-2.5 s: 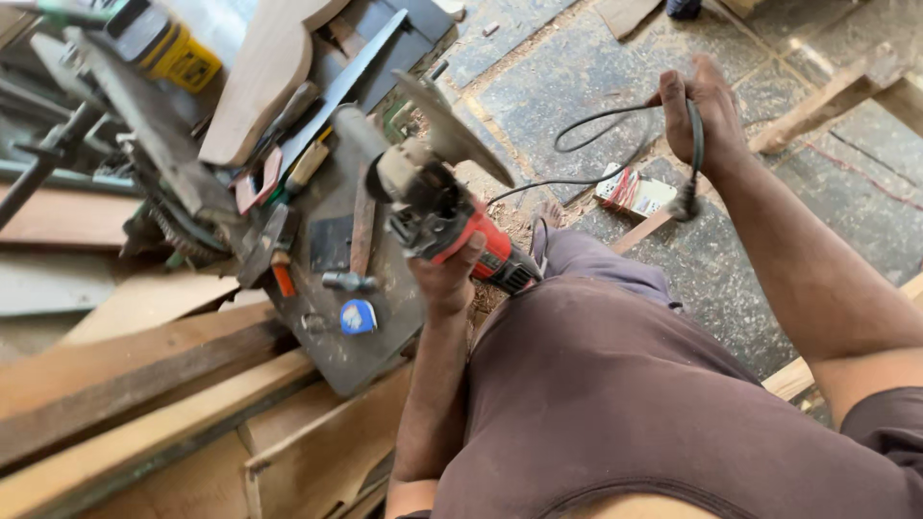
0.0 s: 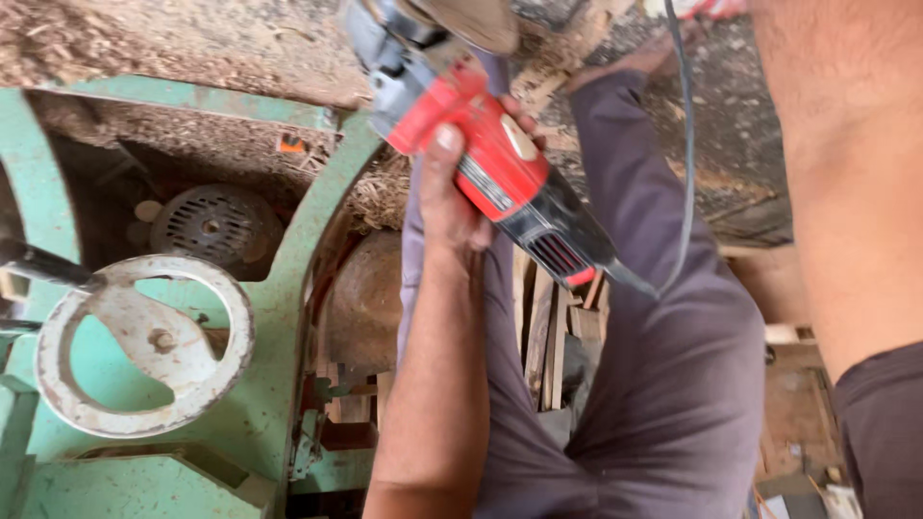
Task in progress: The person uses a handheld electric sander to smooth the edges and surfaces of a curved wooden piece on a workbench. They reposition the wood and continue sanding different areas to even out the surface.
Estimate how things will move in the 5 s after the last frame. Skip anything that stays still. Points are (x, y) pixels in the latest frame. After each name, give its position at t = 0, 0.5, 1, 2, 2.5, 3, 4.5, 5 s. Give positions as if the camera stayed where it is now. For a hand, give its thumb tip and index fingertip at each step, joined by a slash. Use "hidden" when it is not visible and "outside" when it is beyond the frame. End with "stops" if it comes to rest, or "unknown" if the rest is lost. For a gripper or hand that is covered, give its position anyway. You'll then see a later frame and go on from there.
red and black electric disc sander: (476, 144) (478, 154) (479, 154) (461, 166) (453, 175) (499, 151) hidden hidden
left hand: (443, 125)/(499, 91) (463, 150)/(483, 94) (485, 170)/(494, 114) (456, 178)/(474, 120) (454, 195)/(467, 126) (503, 169)/(499, 108) unknown

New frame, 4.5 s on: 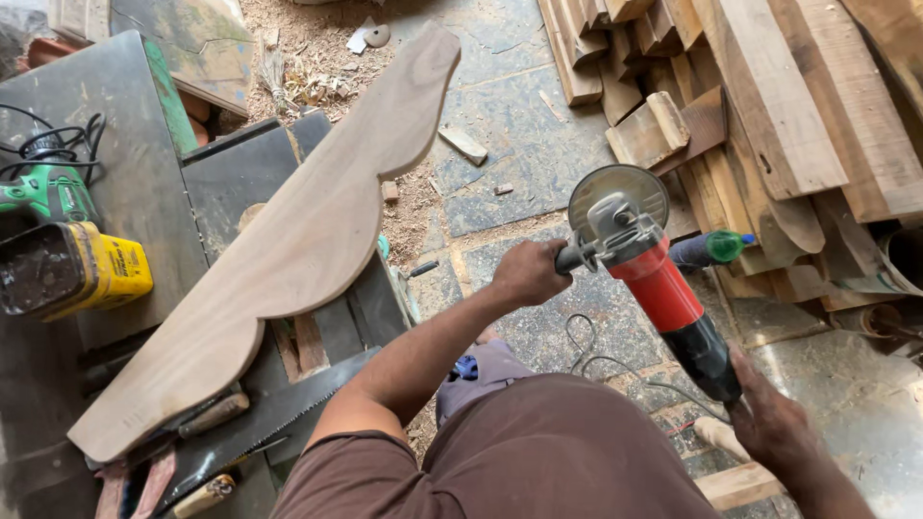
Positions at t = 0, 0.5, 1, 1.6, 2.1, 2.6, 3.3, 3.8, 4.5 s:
red and black electric disc sander: (652, 281) (618, 201) (531, 163) (465, 174) (491, 154) (498, 149) (491, 146) (488, 158) (500, 136)
curved scalloped wooden board: (296, 245) (296, 245) (296, 245) (315, 232) (322, 237) (323, 238) (318, 237) stops
left hand: (566, 280)/(567, 264) (537, 221)/(535, 207) (441, 138)/(433, 130) (305, 193)/(291, 202) (315, 196)/(299, 202) (318, 192)/(302, 199) (304, 192)/(288, 200) (307, 189)/(293, 198) (310, 191)/(296, 198)
right hand: (714, 410)/(742, 350) (618, 240)/(655, 199) (514, 178)/(530, 159) (455, 170)/(455, 168) (481, 148)/(475, 148) (489, 147)/(485, 144) (482, 140)/(464, 142) (480, 167)/(475, 157) (487, 132)/(475, 135)

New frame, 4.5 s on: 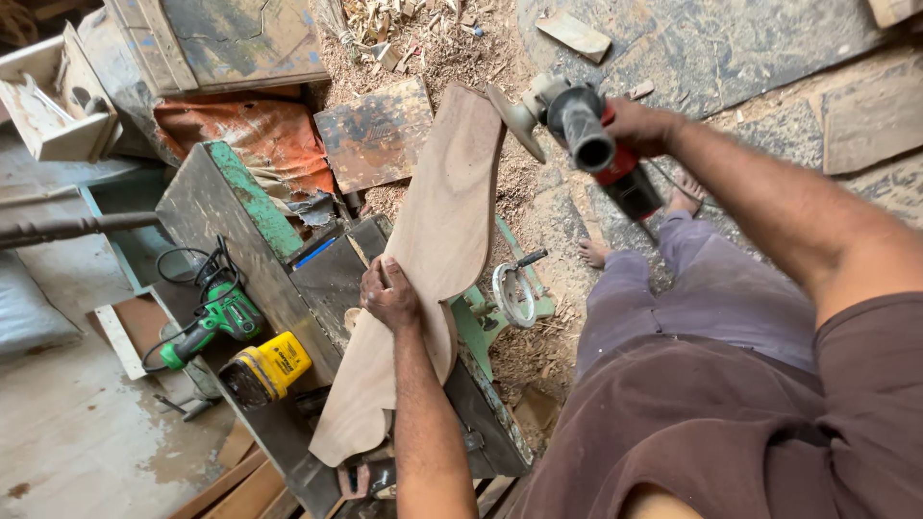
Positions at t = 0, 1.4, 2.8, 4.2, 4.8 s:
red and black electric disc sander: (598, 137) (584, 162) (604, 146) (704, 136) (553, 87)
curved scalloped wooden board: (411, 274) (421, 274) (422, 273) (412, 277) (362, 284)
left hand: (388, 259)/(381, 258) (395, 254)/(387, 253) (393, 254)/(384, 253) (465, 251)/(444, 225) (411, 237)/(385, 212)
right hand: (575, 146)/(563, 134) (562, 196)/(581, 155) (589, 191)/(602, 151) (676, 182)/(703, 139) (561, 146)/(584, 84)

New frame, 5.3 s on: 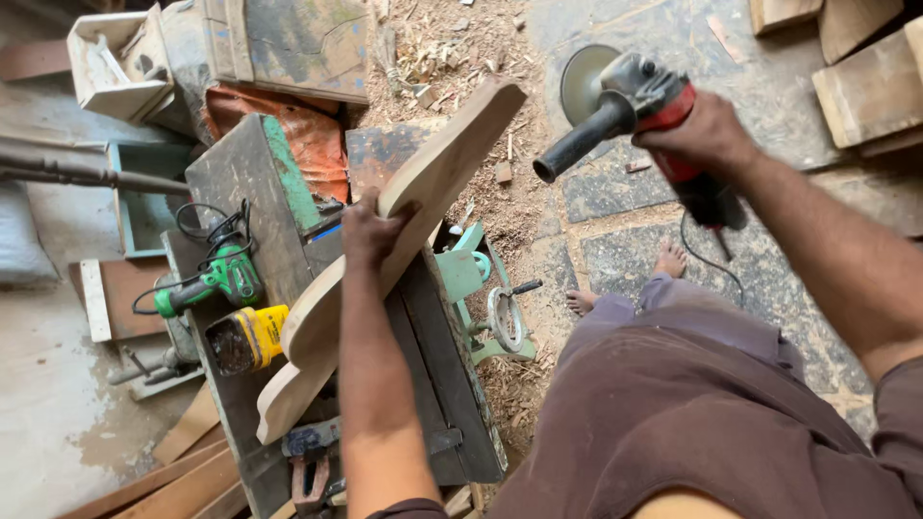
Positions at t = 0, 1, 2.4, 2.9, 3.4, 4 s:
red and black electric disc sander: (663, 112) (749, 159) (747, 91) (799, 216) (732, 144) (886, 189)
curved scalloped wooden board: (375, 252) (424, 279) (424, 287) (426, 285) (417, 283) (427, 272)
left hand: (419, 209)/(389, 208) (445, 240)/(433, 225) (438, 234)/(439, 241) (429, 237)/(431, 246) (427, 237)/(431, 242) (433, 229)/(427, 228)
right hand: (631, 145)/(658, 116) (726, 210)/(753, 170) (752, 139)/(756, 108) (766, 256)/(787, 214) (724, 195)/(735, 152) (872, 197)/(871, 176)

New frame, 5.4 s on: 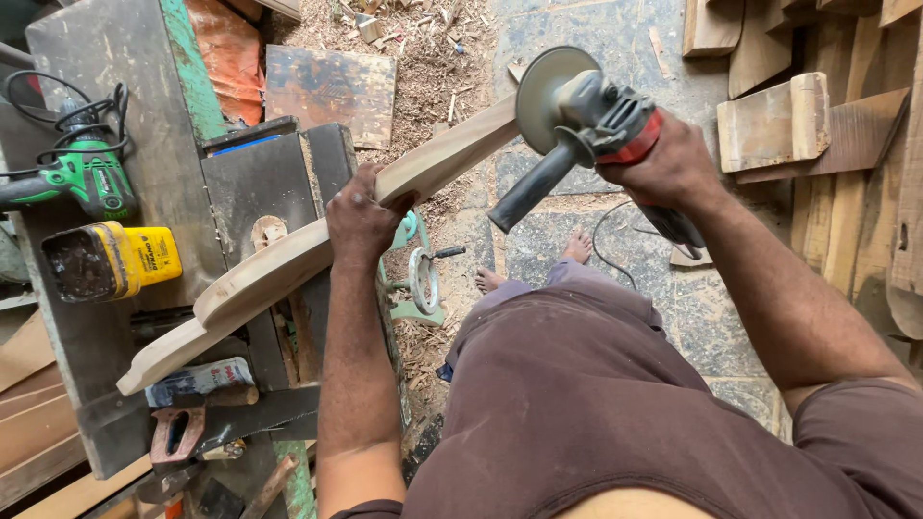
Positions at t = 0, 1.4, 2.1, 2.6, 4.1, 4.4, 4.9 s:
red and black electric disc sander: (620, 130) (712, 127) (669, 89) (447, 136) (273, 279) (218, 329) (336, 242)
curved scalloped wooden board: (339, 231) (338, 240) (361, 223) stops
left hand: (415, 190)/(385, 172) (290, 292)/(277, 262) (422, 269)/(385, 255) (506, 162)/(477, 146) (296, 311)/(300, 288) (243, 349)/(268, 330) (356, 275)/(379, 262)
right hand: (604, 172)/(632, 140) (679, 163)/(720, 131) (639, 118)/(656, 78) (438, 172)/(447, 147) (265, 286)/(280, 280) (206, 341)/(230, 335) (324, 245)/(340, 245)

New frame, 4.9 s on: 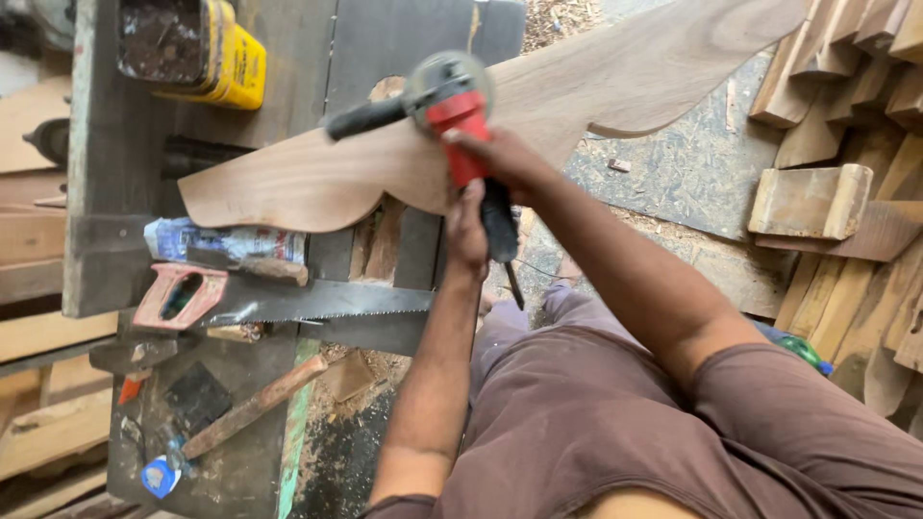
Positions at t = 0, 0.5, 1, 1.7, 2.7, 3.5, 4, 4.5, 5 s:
red and black electric disc sander: (461, 137) (452, 132) (473, 154) (427, 175) (902, 153) outside outside outside outside
curved scalloped wooden board: (505, 123) (505, 123) (505, 123) (505, 123) (509, 34) (349, 41) outside outside outside
left hand: (473, 180)/(494, 177) (457, 180)/(449, 151) (468, 211)/(463, 182) (441, 219)/(416, 194) (515, 81)/(542, 25) outside outside outside outside
right hand: (454, 133)/(453, 146) (441, 129)/(442, 140) (464, 156)/(465, 159) (424, 176)/(426, 178) outside outside outside outside outside

